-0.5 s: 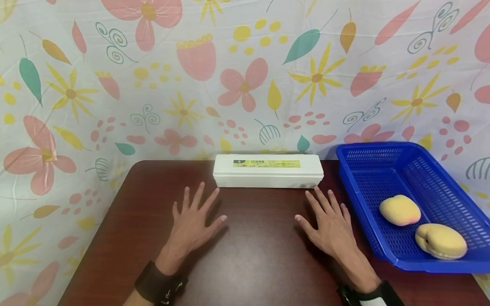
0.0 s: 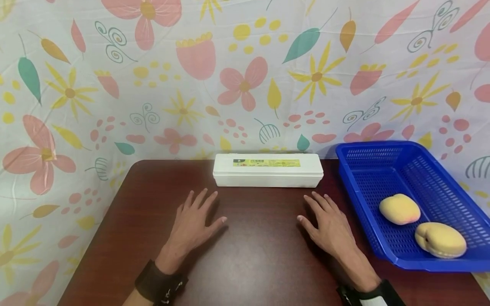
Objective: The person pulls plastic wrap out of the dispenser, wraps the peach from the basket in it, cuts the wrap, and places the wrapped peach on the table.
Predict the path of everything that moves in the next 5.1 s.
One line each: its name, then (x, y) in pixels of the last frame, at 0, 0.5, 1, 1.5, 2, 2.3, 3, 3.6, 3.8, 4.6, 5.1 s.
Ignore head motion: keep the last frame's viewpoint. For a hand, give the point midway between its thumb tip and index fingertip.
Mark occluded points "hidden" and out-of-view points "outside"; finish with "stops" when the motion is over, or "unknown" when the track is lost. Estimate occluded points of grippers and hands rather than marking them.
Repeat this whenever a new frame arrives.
left hand: (227, 206) (227, 207) (224, 203) (220, 186) (221, 178) (223, 172) (229, 167) (228, 167) (228, 167) (227, 165) (227, 163)
right hand: (311, 207) (312, 208) (316, 203) (324, 185) (324, 176) (323, 172) (317, 168) (317, 168) (317, 168) (321, 164) (322, 161)

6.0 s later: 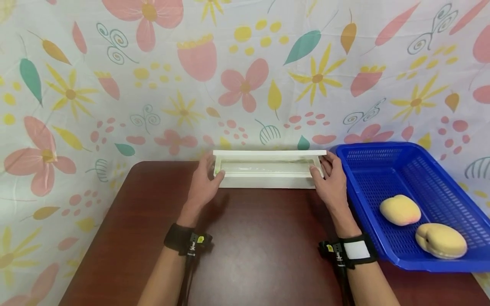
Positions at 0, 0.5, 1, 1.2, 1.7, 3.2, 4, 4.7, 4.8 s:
right hand: (327, 158) (326, 155) (323, 153) (322, 153) (322, 155) (326, 157) (319, 165) (317, 161) (316, 160)

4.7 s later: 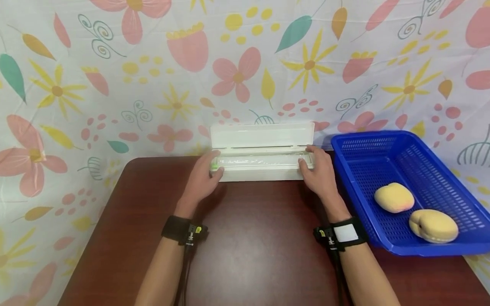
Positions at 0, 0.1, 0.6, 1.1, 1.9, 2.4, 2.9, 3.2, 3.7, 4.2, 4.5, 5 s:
left hand: (228, 160) (229, 159) (228, 157) (225, 154) (226, 154) (225, 154) (224, 153) stops

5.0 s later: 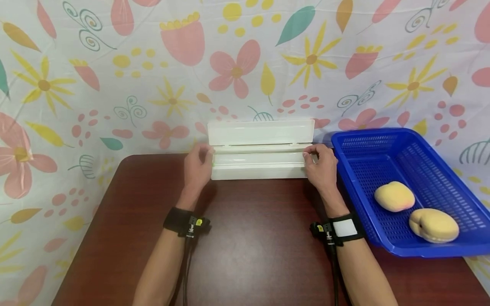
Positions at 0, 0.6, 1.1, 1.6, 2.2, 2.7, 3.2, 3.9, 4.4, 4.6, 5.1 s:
right hand: (314, 152) (315, 151) (315, 150) (316, 149) (317, 148) (318, 147) (318, 147) (319, 146) stops

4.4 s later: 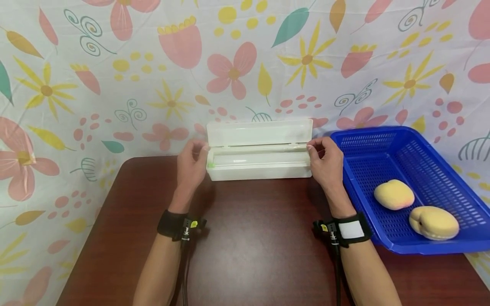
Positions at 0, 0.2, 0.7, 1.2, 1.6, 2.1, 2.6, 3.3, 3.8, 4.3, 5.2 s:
right hand: (318, 144) (318, 144) (319, 144) (320, 143) (321, 142) (321, 140) (323, 140) (323, 139) (325, 139) (326, 138) (328, 136)

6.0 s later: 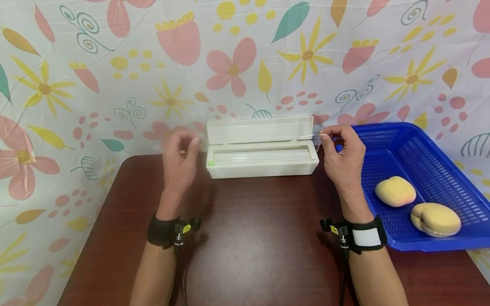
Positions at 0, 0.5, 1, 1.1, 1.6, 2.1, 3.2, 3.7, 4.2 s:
right hand: (331, 133) (332, 133) (334, 132) (334, 132) (335, 132) (337, 131) (342, 130) (344, 130) (346, 130)

